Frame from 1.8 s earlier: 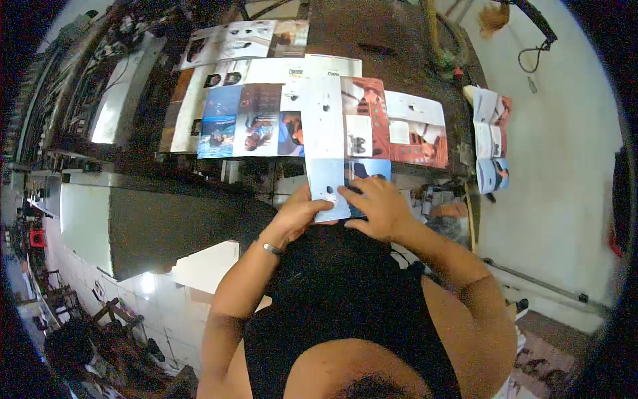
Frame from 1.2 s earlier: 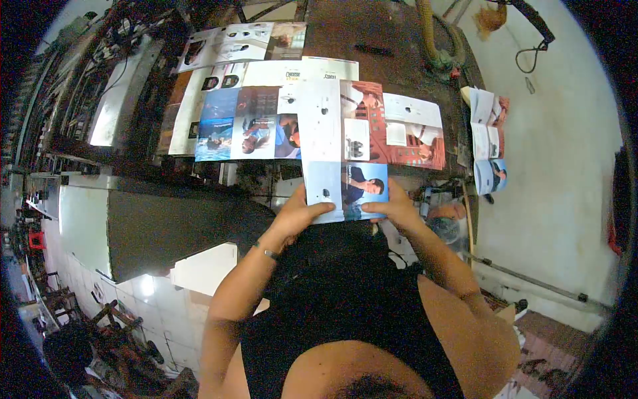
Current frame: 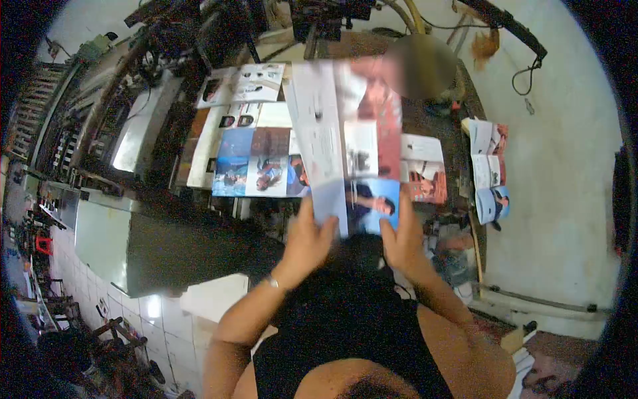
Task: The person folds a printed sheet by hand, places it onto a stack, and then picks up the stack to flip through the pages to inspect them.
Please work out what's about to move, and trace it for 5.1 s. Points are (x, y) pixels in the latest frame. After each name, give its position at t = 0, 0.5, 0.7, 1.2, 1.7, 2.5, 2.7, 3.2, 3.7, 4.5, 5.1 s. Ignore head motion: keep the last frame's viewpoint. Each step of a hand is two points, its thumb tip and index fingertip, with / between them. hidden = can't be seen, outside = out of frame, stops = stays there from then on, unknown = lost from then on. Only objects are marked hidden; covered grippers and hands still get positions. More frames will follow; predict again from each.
stack of printed brochure sheets: (349, 152) (353, 167) (353, 153) (334, 127) (336, 136) (334, 135) (331, 135) (296, 149) (290, 167) (298, 158) (296, 156)
left hand: (333, 215)/(319, 191) (335, 226)/(321, 202) (331, 214)/(318, 190) (313, 178)/(301, 161) (315, 179)/(305, 163) (315, 174)/(307, 166) (314, 172)/(305, 164) (317, 204)/(308, 193) (324, 200)/(318, 191) (351, 188)/(340, 178) (336, 167)/(319, 133)
right hand: (385, 217)/(397, 186) (385, 232)/(392, 203) (383, 217)/(397, 196) (356, 176)/(373, 162) (360, 171)/(371, 158) (358, 170)/(369, 154) (358, 173)/(368, 157) (362, 188)/(362, 164) (341, 168)/(349, 157) (356, 162)/(371, 130) (356, 148)/(378, 111)

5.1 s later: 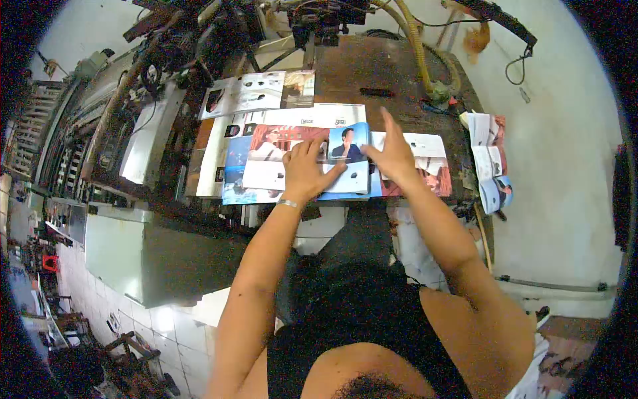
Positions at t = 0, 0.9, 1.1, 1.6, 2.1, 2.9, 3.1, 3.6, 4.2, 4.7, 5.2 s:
left hand: (343, 168)/(325, 136) (362, 176)/(337, 125) (373, 181)/(352, 127) (371, 186)/(351, 133) (370, 187)/(346, 130) (371, 188)/(359, 151) (372, 189)/(359, 150) (373, 189)/(361, 149) (373, 190)/(359, 147) (358, 169)/(358, 148) (366, 181)/(358, 147)
right hand: (361, 148)/(379, 111) (334, 156)/(329, 124) (338, 151)/(329, 123) (334, 152)/(327, 123) (346, 137)/(345, 107) (369, 155)/(373, 138) (369, 157)/(376, 153) (368, 140)/(375, 139) (369, 154)/(377, 153) (369, 182)/(376, 178) (370, 190)/(378, 189)

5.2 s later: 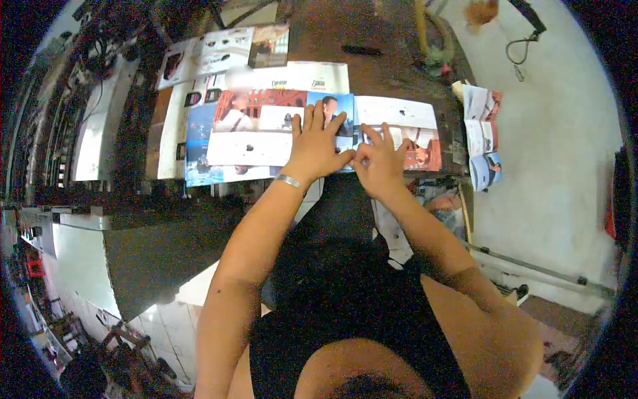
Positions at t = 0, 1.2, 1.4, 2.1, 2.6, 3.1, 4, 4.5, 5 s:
stack of printed brochure sheets: (280, 130) (302, 127) (308, 126) (307, 125) (315, 127) (311, 124) (296, 105) (292, 177) (323, 144)
left hand: (349, 152)/(341, 114) (357, 137)/(335, 103) (359, 135)/(340, 99) (345, 130)/(344, 123) (345, 141)/(362, 90) (353, 132)/(370, 98) (290, 142)/(326, 102) (191, 194)/(190, 140) (242, 155)/(234, 122)
right hand: (354, 163)/(362, 163) (398, 192)/(406, 177) (415, 194)/(426, 179) (436, 164)/(445, 151) (434, 161)/(445, 147) (427, 168)/(441, 148) (440, 159)/(452, 144) (440, 169)/(375, 145) (399, 165)/(411, 133)

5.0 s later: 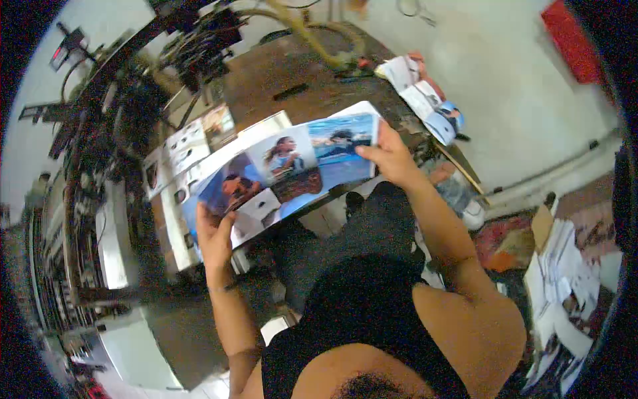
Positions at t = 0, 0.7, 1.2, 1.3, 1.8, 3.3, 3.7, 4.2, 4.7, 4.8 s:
stack of printed brochure sheets: (289, 172) (304, 163) (314, 180) (317, 174) (310, 181) (320, 80) (316, 129) (372, 129) (423, 82) (420, 82)
left hand: (232, 213)/(215, 191) (247, 206)/(239, 185) (246, 206)/(239, 196) (244, 203)/(239, 197) (207, 168)/(209, 160) (271, 123)/(246, 94) (242, 196)/(253, 180) (279, 213)/(293, 201) (430, 57)/outside (428, 58)/outside
right hand: (358, 152)/(351, 123) (357, 149)/(357, 124) (366, 143)/(364, 135) (371, 138)/(368, 129) (382, 148)/(361, 145) outside (387, 91)/(377, 83) (431, 59)/(414, 49) (452, 34)/(426, 22) (450, 34)/(424, 21)

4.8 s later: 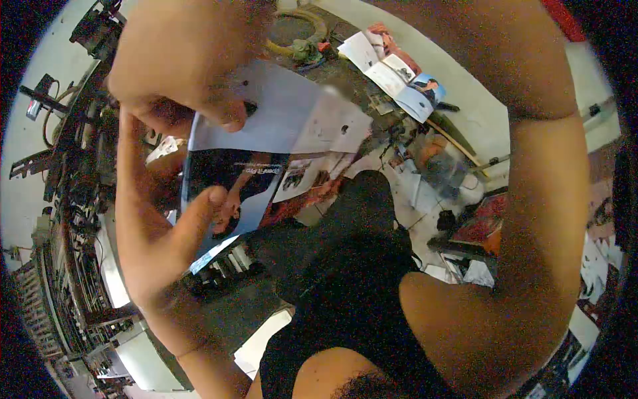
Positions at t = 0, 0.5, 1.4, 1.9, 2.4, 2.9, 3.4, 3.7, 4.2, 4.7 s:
stack of printed brochure sheets: (279, 155) (239, 169) (261, 181) (247, 179) (247, 179) (247, 179) (245, 180) (244, 183) (222, 201) (215, 213)
creased sample brochure: (393, 73) (393, 73) (405, 69) (360, 117) (352, 109) (246, 107) (208, 133) stops
left hand: (218, 183)/(141, 108) (159, 213)/(101, 171) (209, 212)/(188, 210) (331, 136)/(316, 131) (317, 141)/(303, 111) (196, 155)/(173, 145) (215, 224)/(187, 208) (222, 226)/(196, 205) (232, 221)/(218, 201) (234, 221)/(221, 201)
right hand: (240, 126)/(213, 105) outside (440, 103)/(438, 100) (326, 154)/(319, 149) (384, 159)/(361, 164) (290, 100)/(291, 96) (284, 106)/(289, 82) (343, 138)/(361, 104) (315, 161)/(331, 138) (314, 167)/(335, 144)

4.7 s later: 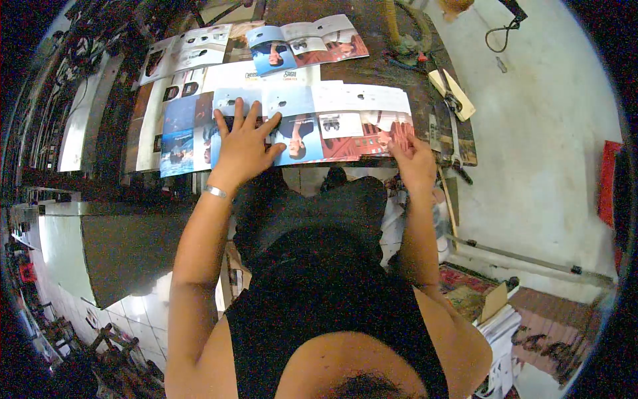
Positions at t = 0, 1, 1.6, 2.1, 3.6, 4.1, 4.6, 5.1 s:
stack of printed brochure sheets: (279, 124) (260, 124) (240, 123) stops
single printed brochure sheet: (337, 121) (327, 116) (296, 111) (317, 115) (337, 115) (302, 113) (291, 118) (299, 105)
left hand: (280, 146)/(277, 116) (277, 146)/(277, 135) (263, 117)/(274, 115) (290, 152)/(295, 123) (284, 148)/(270, 122) (269, 155)/(269, 136) (260, 149)/(265, 117) (276, 143)/(301, 123)
right hand: (391, 144)/(411, 138) (396, 118)/(364, 103) (335, 132)/(326, 113) (343, 114)/(344, 89) (361, 140)/(362, 128) (349, 150)/(336, 101) (317, 144)/(301, 124) (315, 144)/(307, 131)

